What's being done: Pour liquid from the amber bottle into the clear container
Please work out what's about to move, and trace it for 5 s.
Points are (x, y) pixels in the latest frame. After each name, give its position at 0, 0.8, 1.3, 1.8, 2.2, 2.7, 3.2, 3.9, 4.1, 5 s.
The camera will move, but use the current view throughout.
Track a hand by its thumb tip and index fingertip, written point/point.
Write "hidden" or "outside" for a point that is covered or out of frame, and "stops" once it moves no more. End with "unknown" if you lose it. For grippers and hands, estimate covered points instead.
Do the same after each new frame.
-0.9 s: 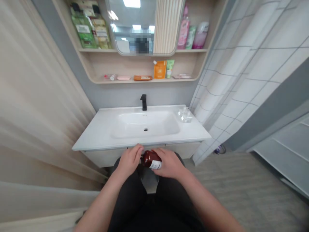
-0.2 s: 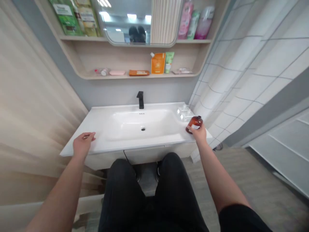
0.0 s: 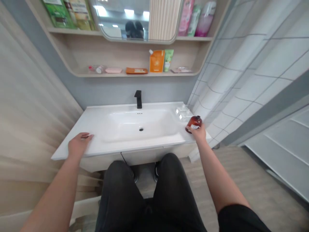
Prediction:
clear square dispenser container: (184, 117) (184, 117) (170, 114) (138, 156) (148, 162) stops
white dispenser pump head: (188, 109) hidden hidden (142, 141) (149, 150) (146, 157) (146, 159) (149, 160) (148, 161) (136, 157)
left hand: (92, 135)/(88, 136) (91, 134)/(87, 132) (89, 134)/(85, 130) (142, 165)/(135, 147) (146, 177)/(141, 154) (151, 168)/(150, 162) (153, 172)/(140, 155) (155, 175)/(141, 148) (155, 177)/(142, 149) (141, 162)/(134, 145)
right hand: (188, 126)/(197, 122) (181, 111)/(185, 111) (171, 109)/(173, 108) (140, 156)/(139, 137) (146, 182)/(148, 148) (142, 185)/(149, 158) (140, 185)/(148, 158) (144, 180)/(150, 157) (143, 182)/(148, 158) (140, 185)/(148, 158)

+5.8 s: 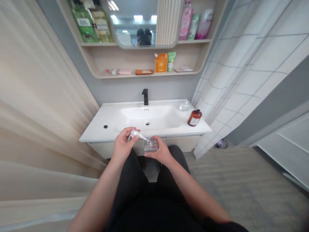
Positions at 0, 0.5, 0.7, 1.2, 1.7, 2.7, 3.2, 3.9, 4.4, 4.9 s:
amber bottle with white label: (195, 118) (195, 118) (195, 118) (195, 118) (195, 118) (191, 116) (154, 111) (150, 115) stops
clear square dispenser container: (150, 145) (154, 143) (155, 142) (155, 142) (148, 140) (130, 129) (135, 110) (137, 111) (138, 113) (139, 113)
white dispenser pump head: (135, 134) (87, 132) (93, 130) hidden hidden (99, 127) stops
left hand: (139, 135)/(135, 129) (95, 131)/(90, 131) (97, 130)/(93, 131) (98, 129)/(92, 128) (148, 150)/(145, 135) (133, 133)/(128, 125) (137, 114)/(134, 108) (138, 115)/(135, 108) (140, 116)/(137, 110) (140, 117)/(138, 110)
right hand: (144, 155)/(151, 140) (149, 151)/(155, 138) (149, 150)/(156, 137) (149, 149)/(157, 137) (145, 145)/(148, 133) (185, 117)/(191, 112) (152, 116)/(154, 108) (149, 120)/(148, 113) (149, 121)/(148, 115) (150, 122)/(148, 116)

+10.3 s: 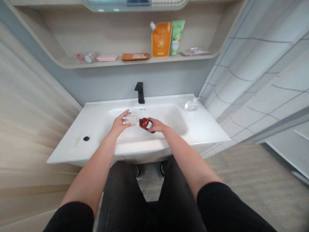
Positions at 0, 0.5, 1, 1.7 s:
left hand: (134, 124)/(129, 110) (134, 123)/(130, 109) (135, 122)/(131, 108) (135, 120)/(132, 104)

